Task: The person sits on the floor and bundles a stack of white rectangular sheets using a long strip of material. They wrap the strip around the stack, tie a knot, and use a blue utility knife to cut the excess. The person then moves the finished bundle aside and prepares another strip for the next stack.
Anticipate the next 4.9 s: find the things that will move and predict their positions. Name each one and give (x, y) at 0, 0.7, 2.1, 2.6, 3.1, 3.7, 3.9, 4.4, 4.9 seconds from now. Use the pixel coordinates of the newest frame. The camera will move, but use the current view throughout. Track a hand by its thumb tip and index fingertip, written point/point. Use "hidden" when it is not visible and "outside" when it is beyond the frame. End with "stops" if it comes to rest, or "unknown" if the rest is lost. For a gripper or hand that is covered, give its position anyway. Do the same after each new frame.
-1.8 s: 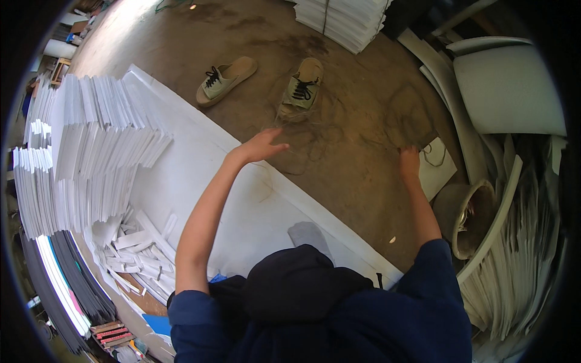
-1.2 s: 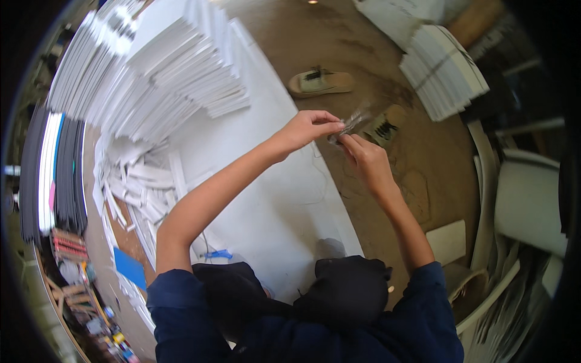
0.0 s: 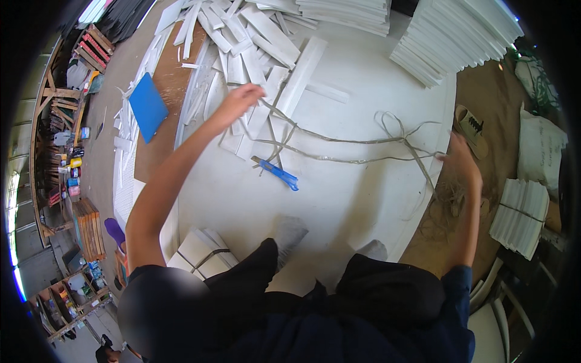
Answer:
long grey tying strip: (350, 142) (372, 125) (408, 146) (372, 29) (359, 98) (347, 109) (346, 109) (321, 121) (365, 131)
left hand: (261, 91)/(261, 98) (244, 90)/(241, 96) (335, 131)/(339, 114) (77, 60)/(82, 53) (212, 63)/(211, 70) (311, 143)/(304, 131) (317, 146)/(311, 141) (233, 108)/(225, 93) (295, 119)/(303, 106)
right hand: (440, 158)/(449, 129) (474, 173)/(471, 185) (528, 241)/(524, 239) (527, 172)/(518, 178) (489, 169)/(485, 176) (412, 154)/(418, 137) (391, 144)/(390, 122) (403, 150)/(402, 139) (427, 156)/(432, 147)

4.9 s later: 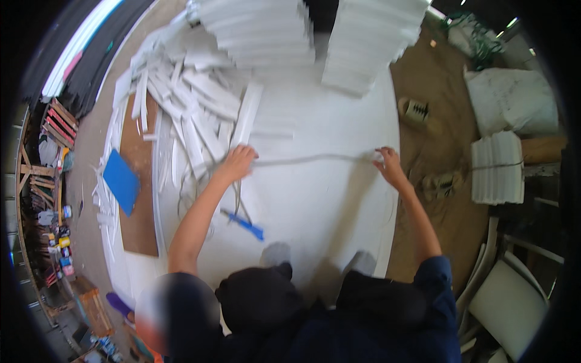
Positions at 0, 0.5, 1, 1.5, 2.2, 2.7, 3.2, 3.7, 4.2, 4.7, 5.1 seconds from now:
long grey tying strip: (310, 159) (241, 166) stops
batch of white sheets: hidden outside outside (347, 78) (318, 159) (318, 159) hidden hidden hidden hidden hidden
batch of white sheets: hidden hidden hidden hidden outside outside (322, 133) (321, 159) (318, 154) stops
left hand: (250, 167)/(254, 153) outside outside (304, 115)/(292, 86) (304, 14)/(288, 6) outside (303, 161)/(282, 138) (307, 164)/(286, 147) (311, 160)/(287, 142) (309, 166)/(287, 143) (308, 167)/(285, 144)
right hand: (380, 157)/(381, 147) outside outside (382, 160)/(395, 128) (428, 37)/(422, 35) (416, 3)/(416, 10) (363, 187)/(367, 169) (346, 179)/(353, 160) (343, 172)/(349, 150) (339, 178)/(351, 156) (341, 173)/(349, 148)

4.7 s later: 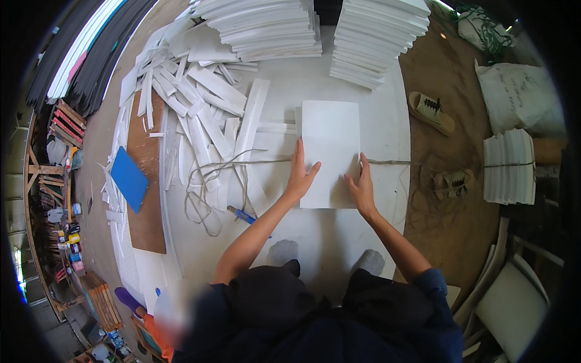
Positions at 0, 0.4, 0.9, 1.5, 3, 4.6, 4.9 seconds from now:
batch of white sheets: hidden hidden outside outside (343, 113) (333, 157) hidden
batch of white sheets: hidden hidden hidden hidden outside (404, 17) (336, 137)
left hand: (320, 163)/(298, 139) (319, 164)/(295, 140) (312, 164)/(294, 139) outside (323, 139)/(307, 115) (332, 69)/(324, 54) (300, 155)/(290, 132)
right hand: (351, 175)/(363, 153) (352, 170)/(361, 145) (349, 170)/(359, 147) (413, 6)/(424, 6) (363, 127)/(374, 115) (427, 46)/(427, 43) (361, 151)/(372, 128)

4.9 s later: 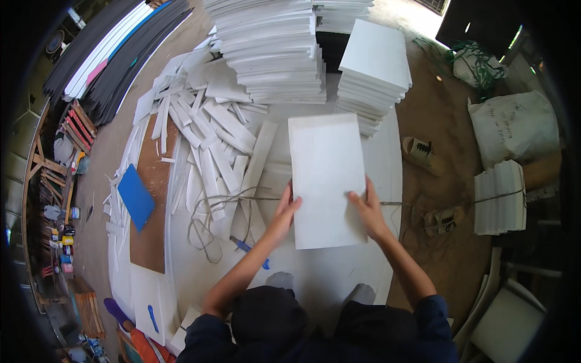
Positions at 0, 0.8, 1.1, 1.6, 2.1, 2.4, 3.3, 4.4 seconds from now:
batch of white sheets: (328, 181) (334, 204) (334, 204) (334, 204) (334, 204) (334, 204) (334, 204) hidden
batch of white sheets: (377, 53) (377, 53) (373, 55) (376, 69) (356, 107) (357, 106) (346, 155) (323, 191)
left hand: (298, 195)/(290, 175) (328, 93)/(313, 80) (345, 68)/(335, 67) (329, 111)/(323, 94) (315, 134)/(304, 117) (327, 122)/(312, 104) (319, 163)/(298, 134) (308, 158)/(289, 142)
right hand: (351, 192)/(362, 172) (405, 95)/(411, 91) (394, 84)/(403, 84) (403, 105)/(406, 105) (380, 122)/(383, 126) (374, 129)/(378, 123) (359, 156)/(384, 132) (369, 145)/(377, 140)

